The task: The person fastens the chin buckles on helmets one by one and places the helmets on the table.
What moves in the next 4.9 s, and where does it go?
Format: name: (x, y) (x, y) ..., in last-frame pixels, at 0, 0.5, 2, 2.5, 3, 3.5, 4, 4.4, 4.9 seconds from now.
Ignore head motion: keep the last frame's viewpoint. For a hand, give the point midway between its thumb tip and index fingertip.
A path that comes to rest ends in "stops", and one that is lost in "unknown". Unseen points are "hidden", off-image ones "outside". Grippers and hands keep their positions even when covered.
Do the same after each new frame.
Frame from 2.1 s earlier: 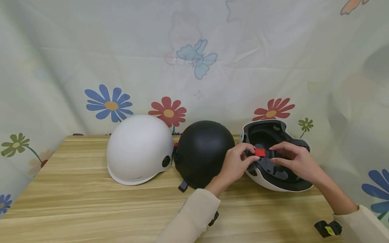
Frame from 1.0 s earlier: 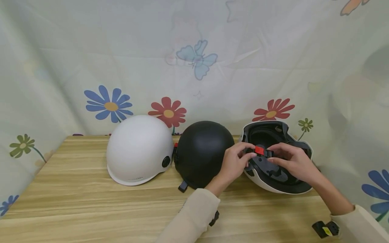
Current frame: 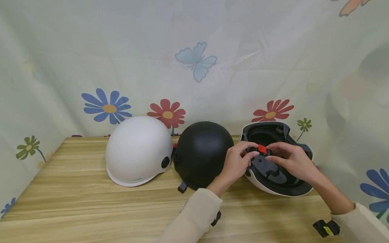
white helmet: (277, 159) (274, 158) (275, 159) (275, 159) (275, 158) (271, 155) (271, 154) (276, 153) (276, 154)
left hand: (253, 150) (250, 154) (238, 170) (238, 170) (240, 171) (241, 168) (241, 163) (243, 167) (246, 171)
right hand: (261, 154) (263, 156) (269, 180) (268, 184) (267, 179) (268, 161) (284, 142) (293, 139) (292, 140)

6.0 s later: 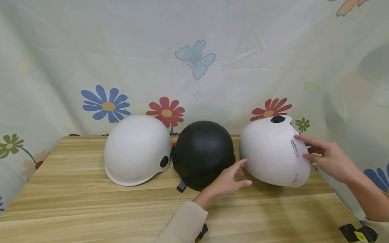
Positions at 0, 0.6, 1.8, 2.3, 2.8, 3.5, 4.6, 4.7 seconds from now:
white helmet: (275, 151) (278, 151) (282, 150) (278, 153) (275, 155) (267, 153) (263, 150) (262, 150)
right hand: (293, 146) (299, 143) (311, 157) (306, 166) (297, 169) (285, 164) (277, 161) (278, 161)

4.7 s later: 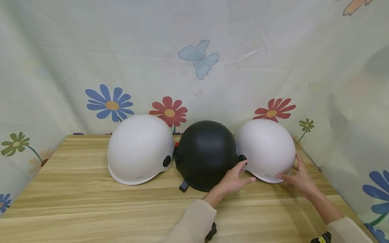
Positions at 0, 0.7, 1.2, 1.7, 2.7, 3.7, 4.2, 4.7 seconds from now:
left hand: (247, 168) (240, 171) (235, 176) (217, 179) (178, 163) stops
right hand: (281, 162) (277, 164) (267, 164) (264, 165) (261, 165) (239, 160) (232, 158) (230, 156)

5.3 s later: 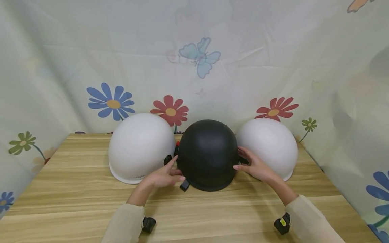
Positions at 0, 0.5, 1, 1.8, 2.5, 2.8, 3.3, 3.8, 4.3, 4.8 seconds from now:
black helmet: (207, 155) (208, 153) (212, 153) (213, 150) (214, 148) (215, 147) (216, 147) (219, 145) (224, 145) (220, 145)
left hand: (178, 164) (178, 163) (179, 162) (183, 156) (186, 154) (188, 148) (192, 146) (197, 145) (204, 147) (213, 162)
right hand: (231, 155) (231, 155) (235, 155) (236, 158) (238, 155) (238, 153) (237, 154) (238, 150) stops

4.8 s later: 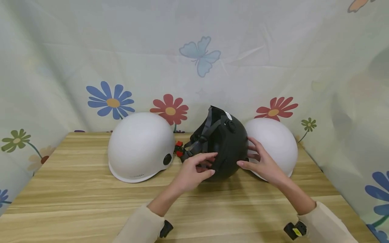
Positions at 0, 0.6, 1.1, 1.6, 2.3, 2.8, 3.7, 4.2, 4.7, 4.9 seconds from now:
black helmet: (219, 144) (214, 144) (211, 145) (210, 148) (212, 150) (212, 152) stops
left hand: (212, 162) (212, 169) (214, 175) (210, 179) (201, 174) (179, 155) (168, 139) stops

